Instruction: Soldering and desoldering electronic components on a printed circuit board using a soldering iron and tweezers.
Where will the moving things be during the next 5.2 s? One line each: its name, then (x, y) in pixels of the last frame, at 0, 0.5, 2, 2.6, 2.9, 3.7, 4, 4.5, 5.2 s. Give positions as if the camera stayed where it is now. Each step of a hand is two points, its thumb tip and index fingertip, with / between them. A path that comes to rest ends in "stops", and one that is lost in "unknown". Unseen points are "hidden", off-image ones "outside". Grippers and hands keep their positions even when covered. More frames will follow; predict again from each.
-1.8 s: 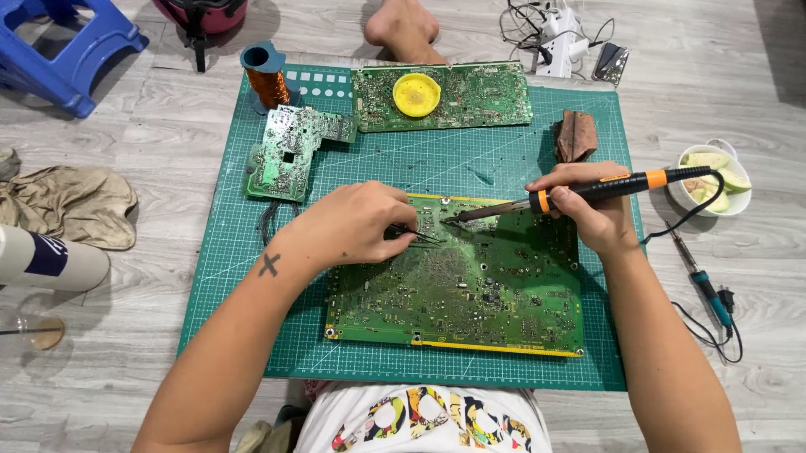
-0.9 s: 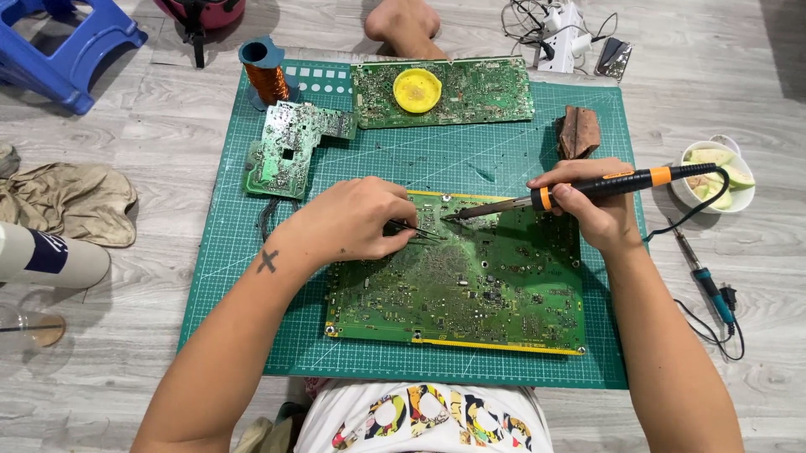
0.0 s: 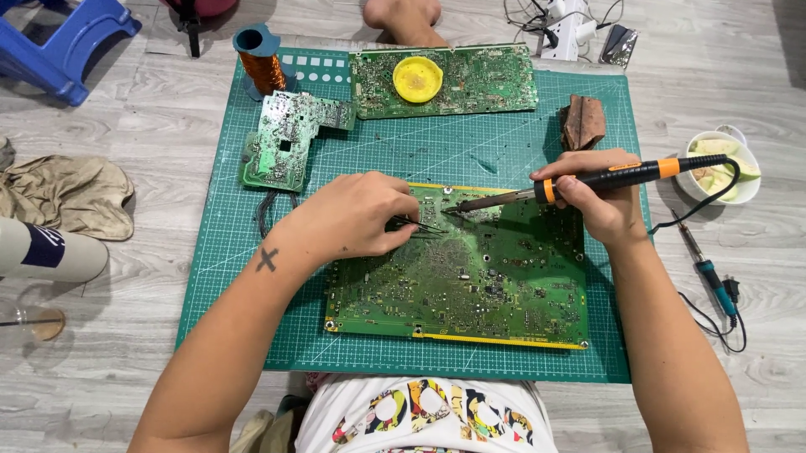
metal tweezers: (412, 224) (414, 225) (415, 225) (415, 224) (415, 227) (416, 216) (419, 219) (416, 211) (432, 217)
left hand: (410, 227)/(416, 217) (413, 225)/(415, 220) (405, 227)/(409, 222) (405, 224)/(409, 218) (402, 225)/(406, 221) (404, 211)/(399, 211) (411, 215)/(404, 215) (395, 203)/(403, 201) (413, 217)/(431, 214)

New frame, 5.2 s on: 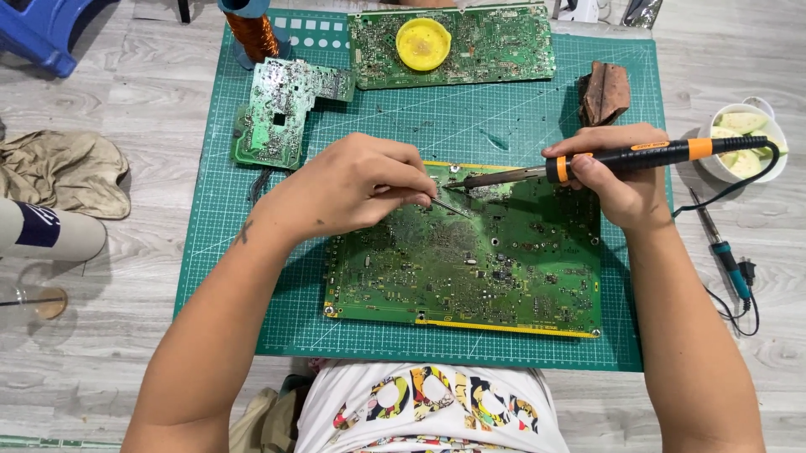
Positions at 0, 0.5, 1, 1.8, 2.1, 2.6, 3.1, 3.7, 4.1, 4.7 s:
metal tweezers: (433, 200) (433, 148) (427, 143) (418, 202) (410, 201) (411, 205) (414, 203) (413, 203) (413, 209) (414, 212)
left hand: (413, 200)/(432, 197) (419, 158)/(429, 158) (418, 155)/(424, 147) (410, 205)/(412, 199) (397, 199)/(404, 194) (400, 201)/(403, 201) (403, 203)/(407, 200) (403, 206)/(405, 202) (402, 210)/(403, 206) (403, 212)/(406, 209)

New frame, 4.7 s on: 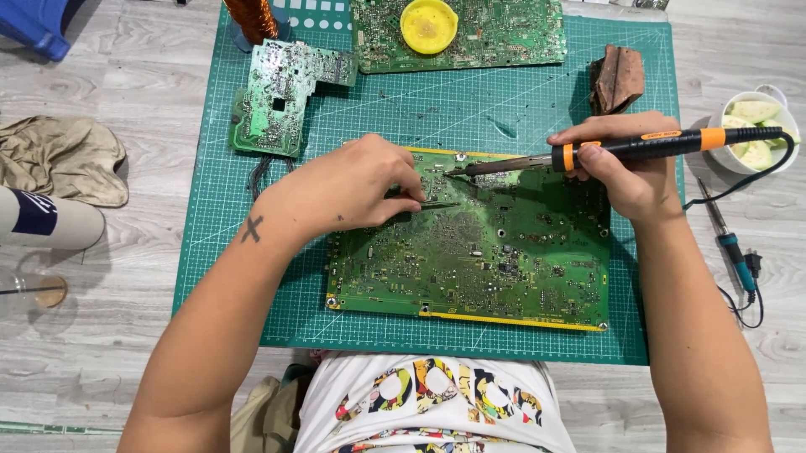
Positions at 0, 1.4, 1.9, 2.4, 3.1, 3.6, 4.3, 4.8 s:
metal tweezers: (422, 205) (422, 204) (424, 198) (423, 197) (422, 195) (421, 196) (408, 186) (421, 197)
left hand: (410, 205)/(414, 202) (414, 202)/(421, 199) (418, 194)/(423, 196) (420, 200)/(423, 192) (418, 202)/(421, 193) (409, 203)/(419, 195) (405, 193)/(410, 186) (412, 200)/(411, 196)

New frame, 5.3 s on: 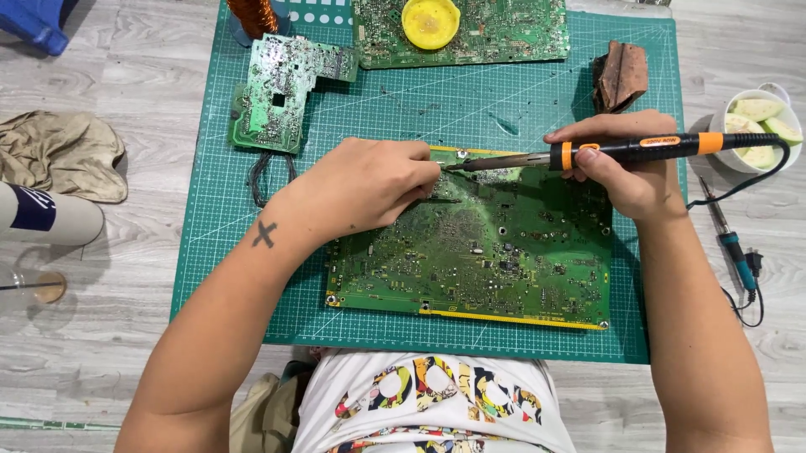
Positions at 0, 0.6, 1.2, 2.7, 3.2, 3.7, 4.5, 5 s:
metal tweezers: (428, 195) (441, 199) (442, 200) (456, 202) (458, 202) (458, 202) (457, 202) (447, 185)
left hand: (417, 187)/(412, 186) (432, 202)/(432, 194) (437, 202)/(433, 197) (448, 199)/(469, 160) (447, 201)/(472, 162) (444, 201)/(465, 172) (446, 200)/(464, 171) (436, 177)/(442, 164)

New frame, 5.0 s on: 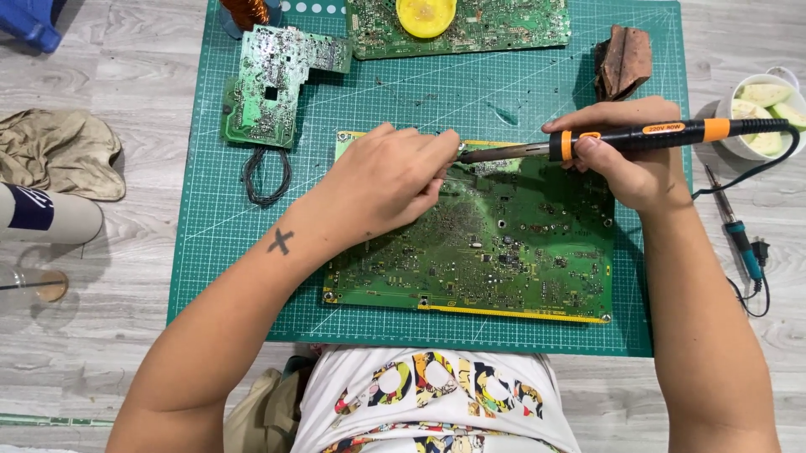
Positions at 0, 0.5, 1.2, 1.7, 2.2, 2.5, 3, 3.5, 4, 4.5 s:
black and orange soldering iron: (611, 138) (611, 139) (611, 137) (610, 133) (612, 133) (616, 134) (616, 135) (615, 137) (616, 138) (629, 136)
metal tweezers: (442, 177) (448, 192) (448, 193) (446, 165) (411, 148) (416, 153) (417, 154) (415, 153) (419, 156) (418, 141)
left hand: (431, 169)/(436, 156) (438, 187)/(444, 171) (437, 189)/(456, 155) (433, 163)/(436, 155) (401, 149)/(409, 135) (399, 154)/(407, 142) (405, 153)/(410, 140) (403, 149)/(405, 137) (406, 154)/(409, 139) (401, 140)/(411, 132)
right hand: (584, 151)/(556, 127) (583, 152)/(555, 125) (585, 147)/(555, 124) (584, 142)/(555, 121) (586, 143)/(555, 120) (590, 144)/(559, 118) (590, 146)/(559, 120) (587, 147)/(557, 121) (590, 151)/(559, 123) (606, 145)/(574, 119)

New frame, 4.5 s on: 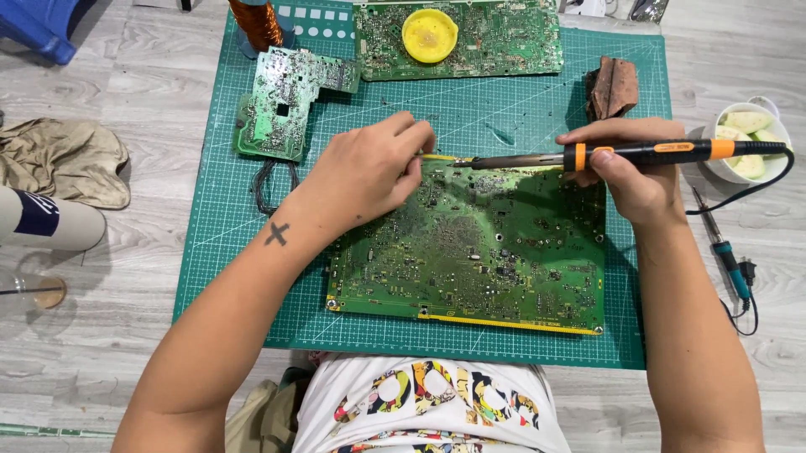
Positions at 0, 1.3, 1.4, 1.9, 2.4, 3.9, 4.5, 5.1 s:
black and orange soldering iron: (620, 155) (612, 156) (608, 156) (612, 154) (610, 153) (602, 141) (574, 131) (552, 148)
metal tweezers: (423, 156) (401, 107) (404, 107) (408, 109) (402, 107) (389, 118) (429, 148) hidden
left hand: (407, 154)/(417, 147) (419, 140)/(407, 142) (412, 139)/(412, 140) (436, 171)/(411, 166) (367, 61)/(445, 107) (393, 78)/(443, 79) (415, 120)/(463, 80) (270, 65)/(396, 8)
right hand: (599, 162)/(569, 138) (590, 163)/(562, 140) (586, 164)/(558, 141) (590, 161)/(566, 137) (588, 160)/(562, 139) (577, 145)/(559, 127) (589, 107)/(579, 118) (566, 140)/(595, 178)

